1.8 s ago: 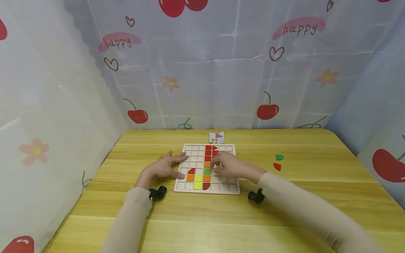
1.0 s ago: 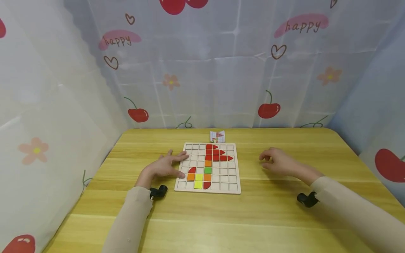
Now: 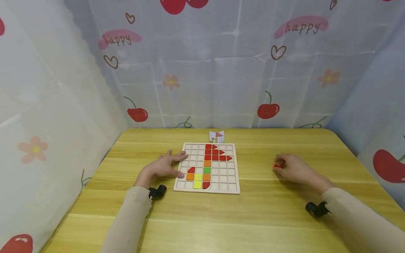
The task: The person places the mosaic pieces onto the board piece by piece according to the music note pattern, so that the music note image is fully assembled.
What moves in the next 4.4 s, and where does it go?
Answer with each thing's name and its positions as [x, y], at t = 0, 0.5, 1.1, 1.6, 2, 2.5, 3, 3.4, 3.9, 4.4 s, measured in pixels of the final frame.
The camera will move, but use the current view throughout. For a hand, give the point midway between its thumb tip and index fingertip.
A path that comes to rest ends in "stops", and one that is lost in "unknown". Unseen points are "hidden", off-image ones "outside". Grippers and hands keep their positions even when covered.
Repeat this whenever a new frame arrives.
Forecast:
red quarter-circle mosaic piece: [277, 166] [276, 167] [272, 168] [250, 173] stops
right hand: [277, 166] [275, 168] [272, 169] [255, 172] [251, 173] [251, 173] [251, 175] stops

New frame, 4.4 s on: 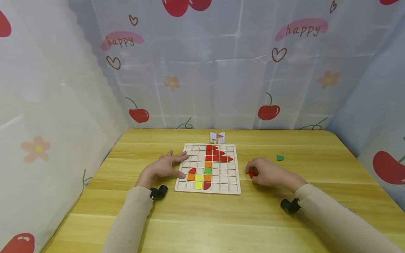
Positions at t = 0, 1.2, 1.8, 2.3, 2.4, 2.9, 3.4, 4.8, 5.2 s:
red quarter-circle mosaic piece: [251, 175] [216, 165] [200, 169] stops
right hand: [251, 177] [216, 167] [200, 172] [198, 171] [198, 171] [205, 170] [232, 163] [283, 159] [281, 161]

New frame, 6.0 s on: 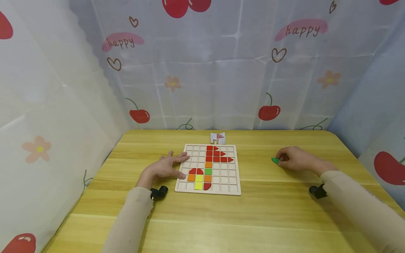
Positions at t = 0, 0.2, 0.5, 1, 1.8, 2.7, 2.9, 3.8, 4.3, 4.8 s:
green quarter-circle mosaic piece: [275, 160] [275, 160] [272, 160] [256, 161] [226, 167] [196, 178] [194, 181] [191, 186] [190, 186] hidden
right hand: [278, 162] [277, 162] [275, 162] [260, 163] [231, 169] [200, 180] [198, 182] [194, 187] [194, 189] unknown

